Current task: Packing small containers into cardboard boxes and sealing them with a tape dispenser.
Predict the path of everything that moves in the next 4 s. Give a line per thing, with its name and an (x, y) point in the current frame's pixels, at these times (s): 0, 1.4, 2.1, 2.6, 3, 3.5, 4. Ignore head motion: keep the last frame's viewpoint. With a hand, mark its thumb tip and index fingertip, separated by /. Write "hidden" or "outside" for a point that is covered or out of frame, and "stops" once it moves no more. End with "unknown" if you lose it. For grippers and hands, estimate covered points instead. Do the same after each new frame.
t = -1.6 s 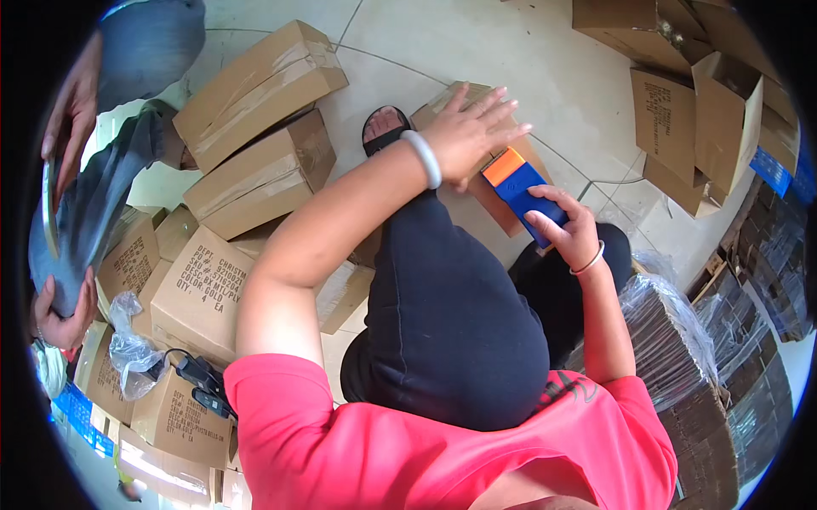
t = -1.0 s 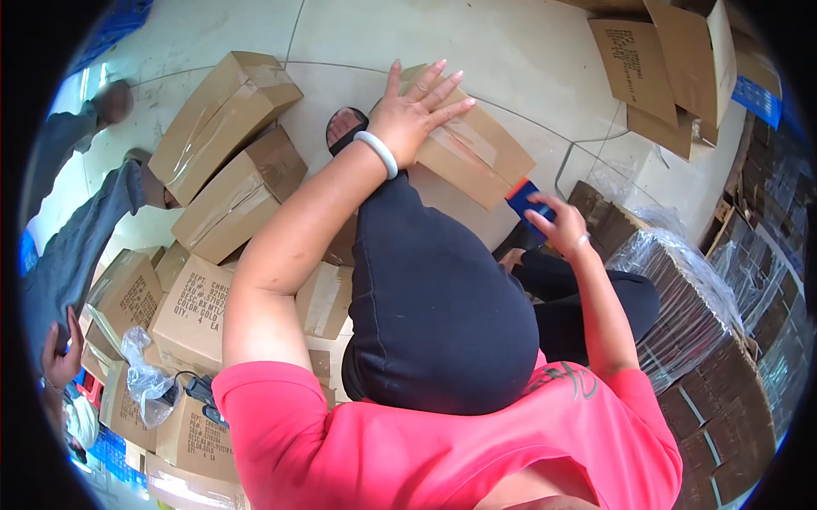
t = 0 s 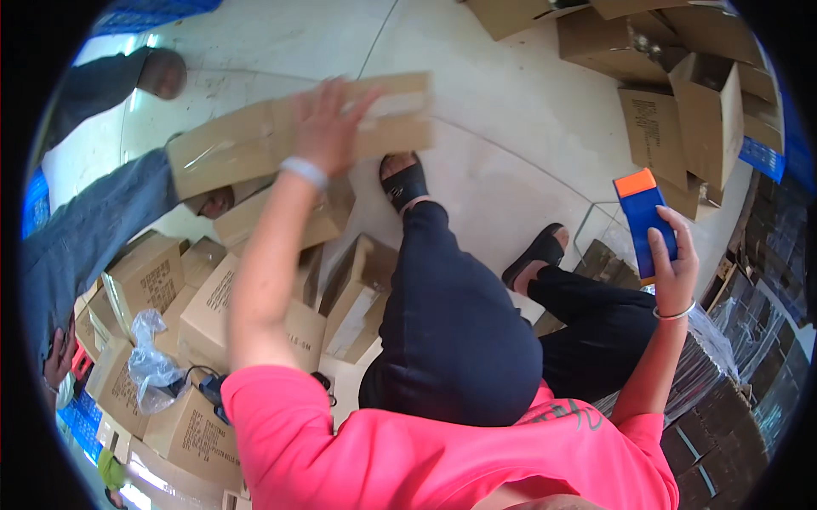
blue and orange tape dispenser: (645, 223) (673, 239) (569, 269) (556, 248) (567, 225) (610, 198) (583, 160)
small cardboard box: hidden (578, 174) (521, 188) (519, 180) (518, 174) (523, 174) (523, 184)
left hand: (347, 134)/(379, 90) (536, 188)/(523, 190) (458, 184)/(462, 185) (473, 162)/(491, 119) (489, 148)/(485, 112) (479, 139)/(487, 109) (498, 161)/(498, 147)
right hand: (654, 232)/(660, 211) (679, 241)/(679, 230) (558, 249)/(562, 246) (560, 218)/(557, 220) (548, 211)/(563, 208) (605, 197)/(615, 185) (600, 169)/(605, 144)

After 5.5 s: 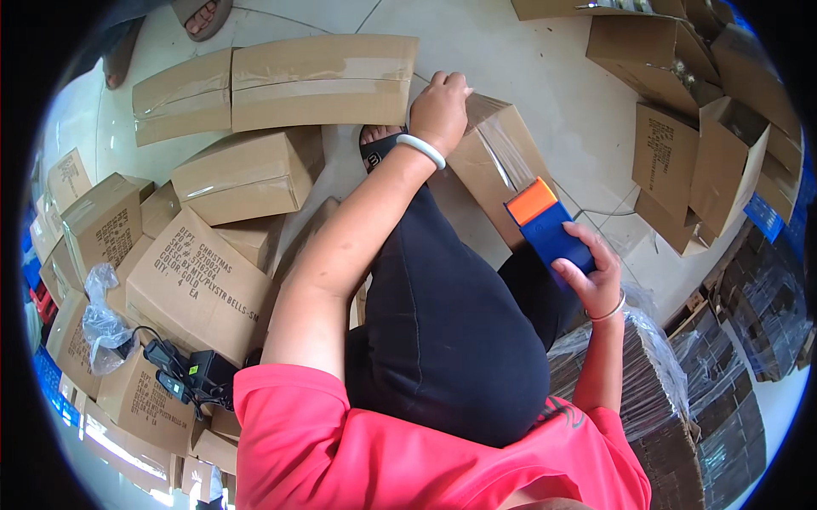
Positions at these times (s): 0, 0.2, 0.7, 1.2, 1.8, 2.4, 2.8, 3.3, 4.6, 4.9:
blue and orange tape dispenser: (549, 229) (568, 238) (556, 220) (541, 228) (544, 250) (551, 187) (621, 226) (662, 295) stops
small cardboard box: (498, 166) (498, 166) (498, 166) (495, 169) (504, 174) (455, 75) (198, 103) (132, 184) (176, 121) (176, 121)
left hand: (468, 89)/(461, 90) (474, 72)/(466, 74) (481, 118)/(473, 90) (483, 153)/(530, 146) (513, 200)/(547, 202) (472, 96)/(519, 77) (219, 119)/(234, 55) (268, 116)/(248, 120) unknown
right hand: (554, 268)/(569, 231) (570, 280)/(585, 240) (566, 239)/(572, 210) (545, 266)/(558, 231) (538, 239)/(548, 228) (552, 175)/(560, 167) (629, 221)/(636, 209) (681, 302)/(686, 282) (658, 310)/(674, 292) (658, 310)/(675, 291)

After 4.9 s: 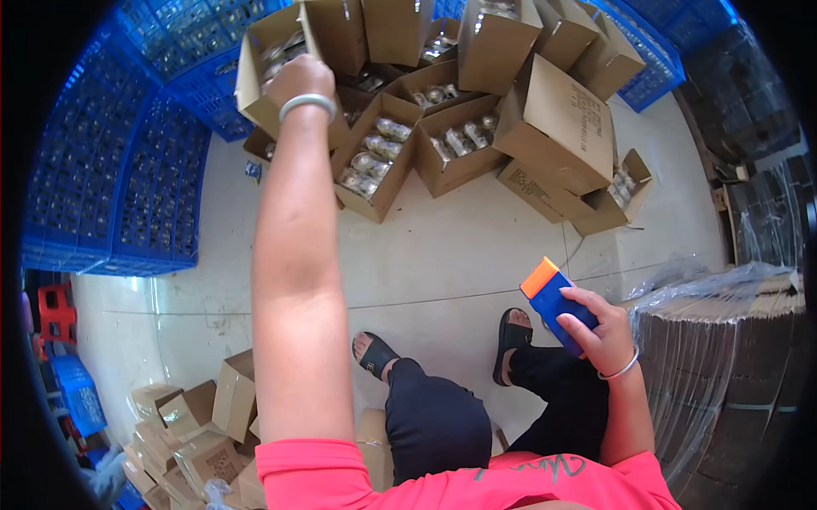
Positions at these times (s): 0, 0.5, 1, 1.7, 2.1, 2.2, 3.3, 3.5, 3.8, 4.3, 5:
blue and orange tape dispenser: (558, 303) (592, 289) (585, 295) (513, 291) (529, 298) (521, 263) (455, 277) (467, 285) (467, 282) (420, 316) (455, 327)
small cardboard box: (287, 74) (406, 280) (454, 283) (425, 280) (415, 291) (417, 290) (423, 316) (426, 323) (419, 324) (410, 334) (410, 334)
left hand: (316, 63)/(307, 69) (408, 195)/(390, 207) (416, 326)/(413, 328) (404, 310)/(370, 259) (400, 296)/(381, 277) (403, 285)/(383, 261) (410, 320)/(400, 291) (414, 325)/(408, 299) (415, 316)/(416, 297) (379, 296)/(404, 304) (372, 295)/(381, 300)
right hand: (565, 320)/(570, 292) (597, 296)/(602, 276) (583, 297)/(586, 281) (476, 285)/(495, 281) (512, 279)/(515, 277) (503, 253)/(512, 248) (454, 306)/(464, 283) (463, 309)/(472, 287) (466, 298)/(467, 276) (435, 331)/(427, 301) (472, 343)/(463, 314)

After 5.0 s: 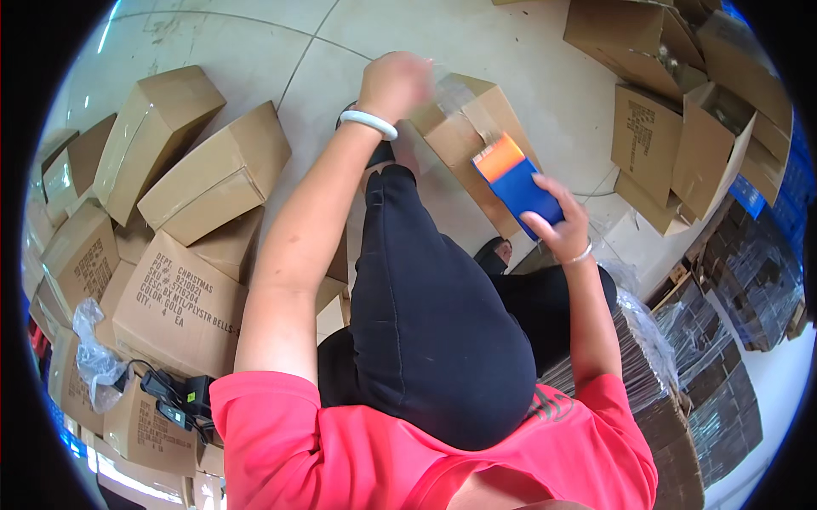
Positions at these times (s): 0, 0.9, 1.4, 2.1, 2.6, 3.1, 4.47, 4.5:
blue and orange tape dispenser: (517, 185) (543, 251) (519, 236) (540, 190) (590, 207) (622, 222) (590, 158) (597, 158)
small cardboard box: (475, 150) (503, 168) (482, 159) (455, 95) (95, 203) stops
small cardboard box: outside outside outside outside outside outside (500, 106) (508, 120)
left hand: (433, 65)/(434, 77) (453, 174)/(521, 147) (469, 97)/(446, 84) (429, 111)/(502, 94) (86, 297)/(48, 239) outside (428, 93)/(438, 70) (442, 104)/(452, 84)
right hand: (522, 218)/(539, 182) (539, 265)/(548, 243) (522, 212)/(526, 205) (550, 183)/(555, 174) (603, 210)/(607, 200) (629, 228)/(638, 217) (577, 143)/(583, 139) (586, 143)/(593, 140)

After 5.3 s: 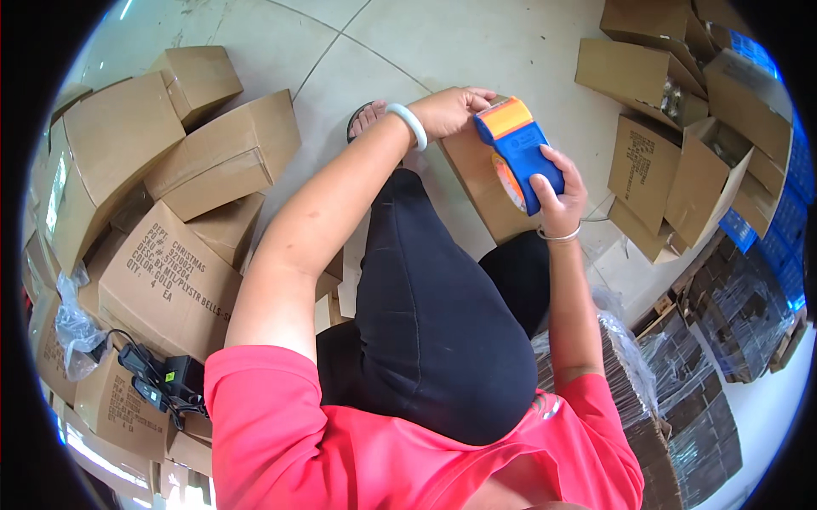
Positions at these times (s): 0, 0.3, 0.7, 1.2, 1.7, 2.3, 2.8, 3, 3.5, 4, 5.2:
blue and orange tape dispenser: (518, 153) (514, 157) (514, 161) (527, 184) (537, 196) (528, 253) (514, 230) (544, 217) (579, 253) (592, 234) (651, 306)
small cardboard box: (488, 178) (488, 178) (488, 178) (488, 178) (511, 192) (532, 190) (501, 148) (514, 132) (496, 106) hidden (63, 331)
left hand: (493, 124)/(503, 124) (490, 86)/(496, 109) (494, 95)/(496, 111) (468, 72)/(460, 79) (481, 165)/(537, 114) (462, 159)/(528, 153) (501, 188)/(545, 197) (466, 114)/(526, 118) (483, 143)/(556, 138) unknown
right hand: (533, 177)/(547, 151) (520, 187)/(536, 158) (518, 196)/(534, 165) (531, 214)/(543, 186) (541, 218)/(550, 194) (526, 262)/(533, 248) (512, 210)/(520, 204) (545, 216)/(556, 207) (582, 251)/(591, 240) (595, 228)/(604, 217) (664, 316)/(673, 303)

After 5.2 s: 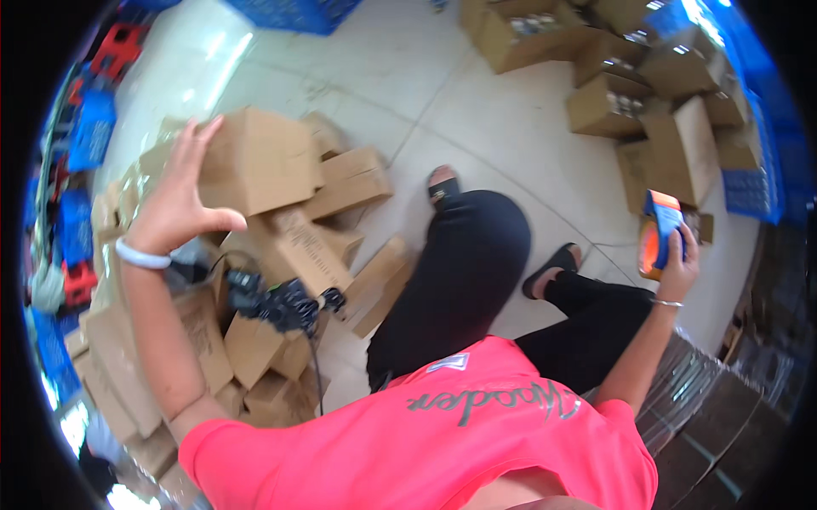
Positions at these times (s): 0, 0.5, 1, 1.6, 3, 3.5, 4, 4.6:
blue and orange tape dispenser: (661, 233) (670, 249) (672, 258) (661, 252) (568, 204) (593, 185) (514, 189) (535, 211)
small cardboard box: (249, 163) (207, 205) (215, 203) stops
small cardboard box: (609, 106) (609, 106) (609, 106) (597, 112) (512, 165) (519, 195) (498, 182) (498, 182)
left hand: (228, 204)/(214, 117) (201, 223)/(209, 176) (567, 145)/(574, 124) (569, 129)/(569, 132) (490, 140)/(491, 136) (513, 188)/(513, 183) (488, 147)/(499, 171) (491, 170)/(487, 169)
right hand: (674, 232)/(678, 223) (681, 246)/(686, 239) (682, 262)/(688, 255) (668, 260)/(676, 252) (557, 193)/(564, 193) (595, 190)/(600, 179) (521, 207)/(527, 184) (538, 221)/(543, 204)

